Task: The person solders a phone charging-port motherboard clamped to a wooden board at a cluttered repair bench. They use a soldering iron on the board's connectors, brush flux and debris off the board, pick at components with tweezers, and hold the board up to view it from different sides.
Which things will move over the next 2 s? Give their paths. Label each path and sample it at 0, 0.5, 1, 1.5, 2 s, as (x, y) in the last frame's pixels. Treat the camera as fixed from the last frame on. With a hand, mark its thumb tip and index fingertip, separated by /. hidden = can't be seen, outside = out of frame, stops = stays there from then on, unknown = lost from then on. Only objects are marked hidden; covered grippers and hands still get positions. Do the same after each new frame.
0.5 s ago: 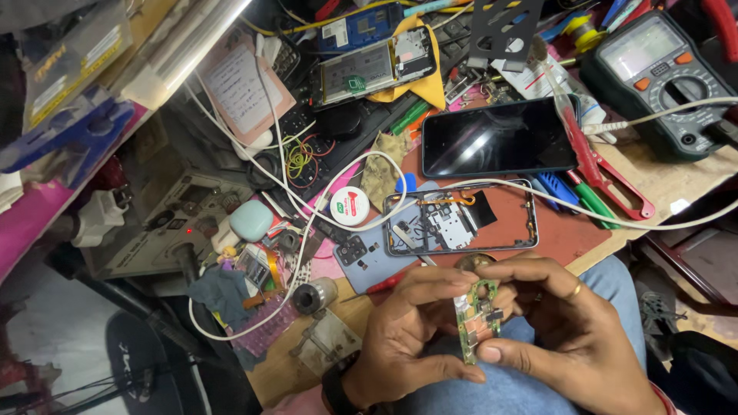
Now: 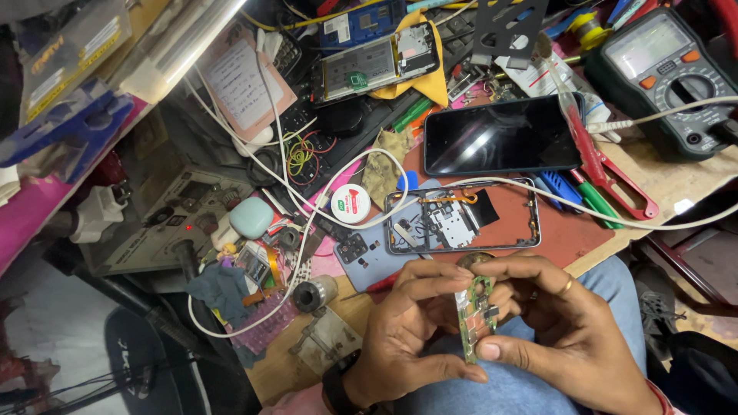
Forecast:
small green phone circuit board: (476, 317) (475, 317) (478, 322) (472, 328) (462, 331)
left hand: (476, 377)/(463, 283) (476, 377)/(464, 284) (477, 382)/(464, 282) (471, 386)/(467, 274) (439, 353)/(473, 276)
right hand: (486, 351)/(480, 270) (484, 350)/(479, 272) (495, 318)/(502, 277) (496, 323)/(478, 278) (487, 300)/(492, 283)

